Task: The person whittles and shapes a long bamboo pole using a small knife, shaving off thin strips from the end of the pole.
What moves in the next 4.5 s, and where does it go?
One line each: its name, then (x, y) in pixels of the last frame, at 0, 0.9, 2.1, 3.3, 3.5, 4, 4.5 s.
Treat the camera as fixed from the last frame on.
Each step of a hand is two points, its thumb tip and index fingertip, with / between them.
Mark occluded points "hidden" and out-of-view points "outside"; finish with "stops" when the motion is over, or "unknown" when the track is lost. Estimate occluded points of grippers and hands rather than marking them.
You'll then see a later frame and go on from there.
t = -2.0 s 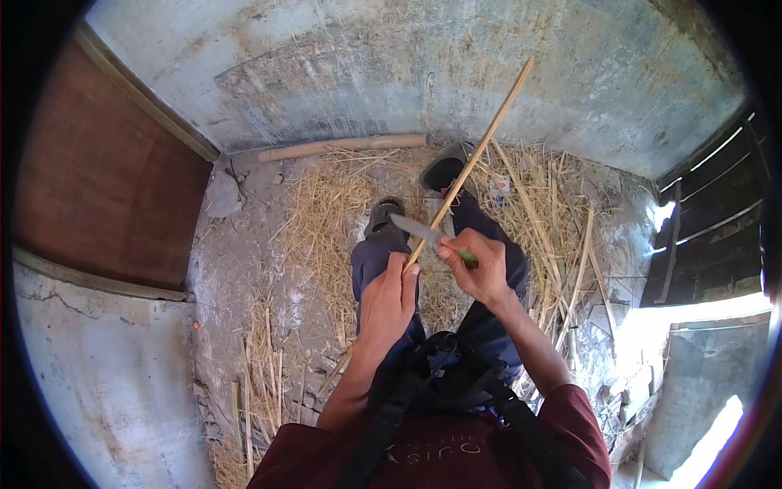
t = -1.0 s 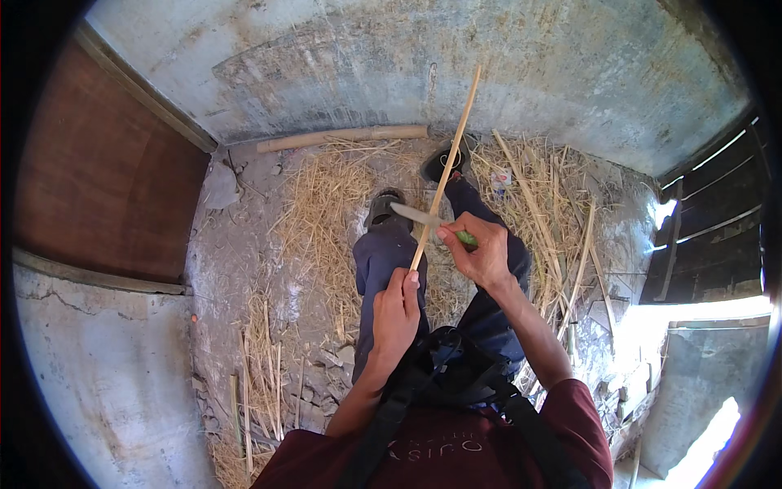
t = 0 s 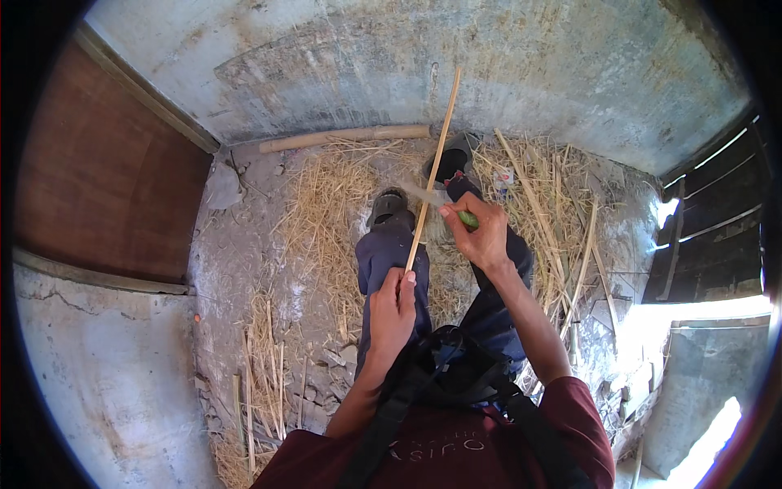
long thin bamboo strip: (433, 177) (428, 180) (428, 194) (421, 191) (422, 195) (422, 197) (418, 192)
small knife with green handle: (442, 203) (415, 240) (409, 268) (418, 226) (419, 233) (434, 175) (424, 172)
right hand: (442, 212)/(451, 213) (422, 248)/(431, 246) (417, 276)/(428, 274) (425, 228)/(435, 227) (424, 239)/(434, 238) (437, 182)/(445, 182) (442, 181)/(444, 166)

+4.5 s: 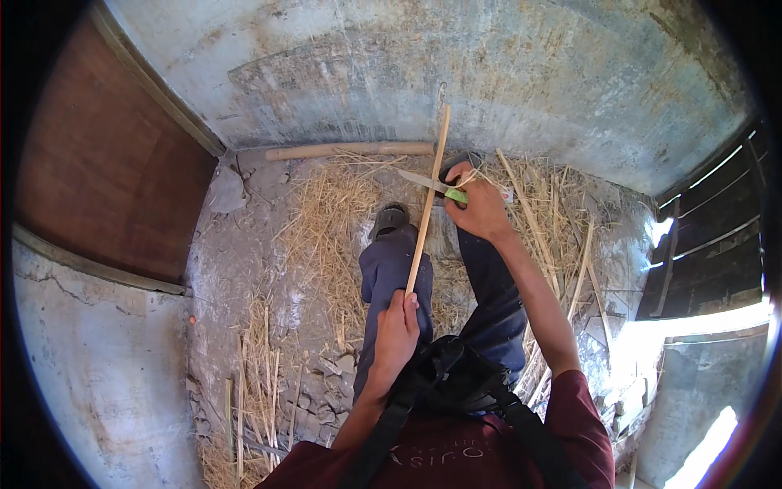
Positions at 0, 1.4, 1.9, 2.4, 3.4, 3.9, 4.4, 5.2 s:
long thin bamboo strip: (429, 204) (427, 205) (421, 225) (451, 236) (424, 241) stops
small knife with green handle: (435, 186) (496, 125) (526, 206) (476, 217) (440, 255) (418, 286) (412, 288) (416, 247)
left hand: (413, 295)/(413, 302) (411, 297)/(409, 305) (406, 296)/(418, 296) (427, 301)/(439, 310) (402, 311)/(401, 331) stops
right hand: (451, 195)/(454, 181) (500, 140)/(505, 138) (526, 212)/(532, 198) (457, 240)/(459, 213) (448, 267)/(454, 253) (423, 298)/(435, 293) (416, 296)/(429, 293) (421, 255)/(432, 252)

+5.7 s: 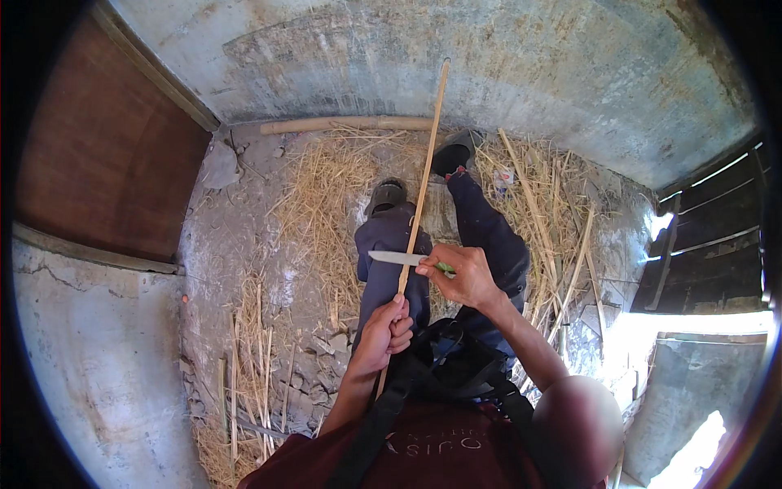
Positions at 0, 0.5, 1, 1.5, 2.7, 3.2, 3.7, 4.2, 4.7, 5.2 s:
small knife with green handle: (413, 259) (415, 221) (421, 227) (417, 230) (427, 244) (412, 267) (423, 264) (423, 270) (429, 232) (429, 230)
right hand: (420, 269)/(433, 265) (426, 221)/(436, 221) (429, 233)/(438, 231) (423, 239)/(434, 237) (436, 261)/(444, 244) (418, 278)/(430, 256) (443, 268)/(444, 256) (444, 269)/(448, 268) (450, 241)/(451, 234) (450, 235)/(454, 233)

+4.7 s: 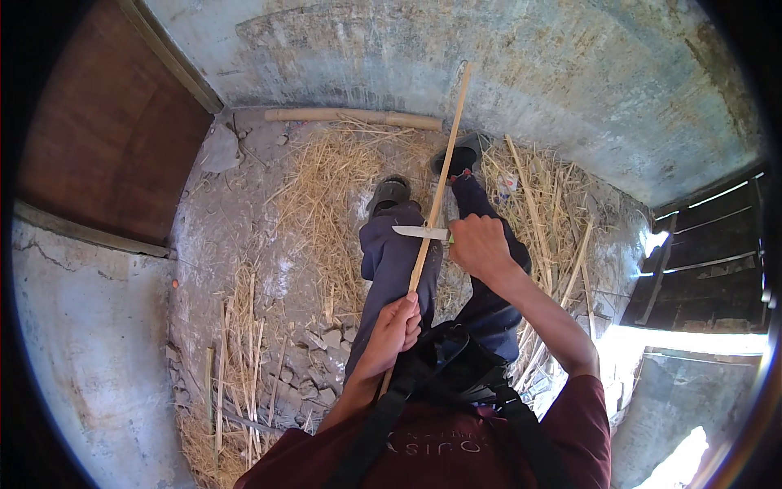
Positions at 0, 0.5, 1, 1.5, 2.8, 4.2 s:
long thin bamboo strip: (433, 220) (432, 223) (432, 220) (431, 212) (440, 189) (441, 176)
small knife with green handle: (439, 233) (439, 232) (458, 136) hidden (428, 253) (338, 228)
left hand: (411, 295)/(412, 319) (411, 293)/(411, 319) (412, 295)/(411, 319) (408, 295)/(408, 319) (443, 291)/(441, 281) (357, 263)/(367, 268)
right hand: (460, 245)/(460, 238) (460, 238)/(463, 237) (477, 145)/(479, 145) (515, 91)/(518, 92) (435, 277)/(441, 263) (442, 189)/(424, 188)

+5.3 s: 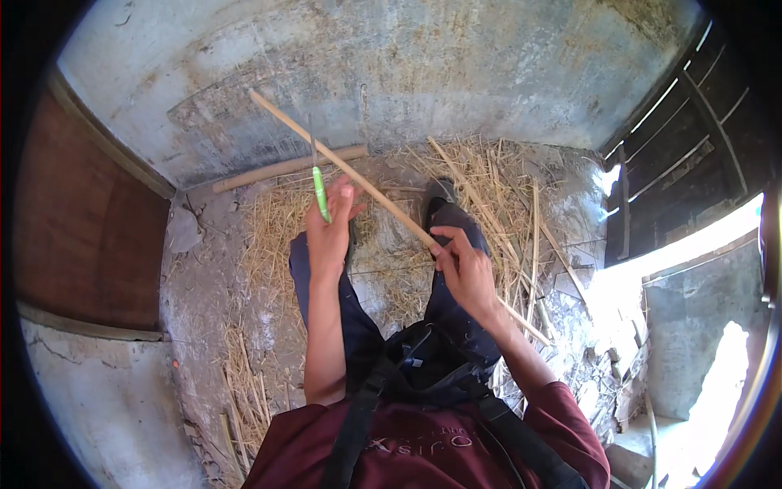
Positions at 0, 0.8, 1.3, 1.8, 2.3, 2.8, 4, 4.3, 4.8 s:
long thin bamboo strip: (403, 218) (443, 204) (436, 183) (429, 159) (428, 153) (430, 158) stops
small knife with green handle: (315, 167) (401, 121) (402, 151) (390, 166) (398, 173) (434, 212) (452, 228) stops
left hand: (345, 187)/(351, 184) (426, 141)/(422, 153) (397, 167)/(398, 189) (380, 181)/(379, 205) (387, 187)/(384, 207) (427, 223)/(415, 225) (448, 234)/(429, 230) stops
right hand: (438, 250)/(438, 230) (504, 338)/(505, 317) (483, 306)/(485, 284) (461, 266)/(465, 241) (463, 260)/(464, 243) (460, 262)/(462, 245) (459, 263)/(462, 245) (459, 264)/(463, 254) (463, 262)/(466, 255)

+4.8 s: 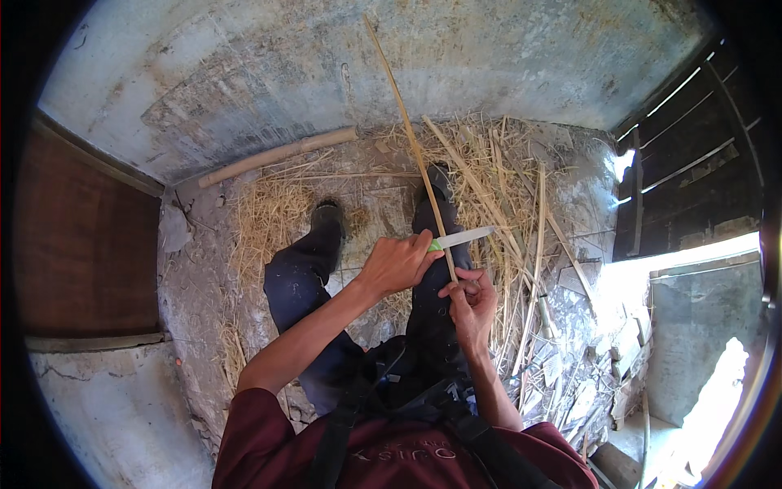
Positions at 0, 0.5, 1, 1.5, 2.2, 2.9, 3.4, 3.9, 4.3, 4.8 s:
small knife with green handle: (446, 242) (448, 238) (417, 182) (424, 179) (420, 142) (368, 145) (438, 253) (443, 258) (448, 255) (440, 258)
left hand: (439, 255)/(421, 244) (441, 248)/(425, 238) (416, 203)/(402, 197) (414, 194)/(401, 187) (401, 145)/(387, 139) (364, 144)/(354, 169) (427, 265)/(411, 254) (433, 272)/(417, 261) (434, 258)/(419, 250) (429, 266)/(414, 255)

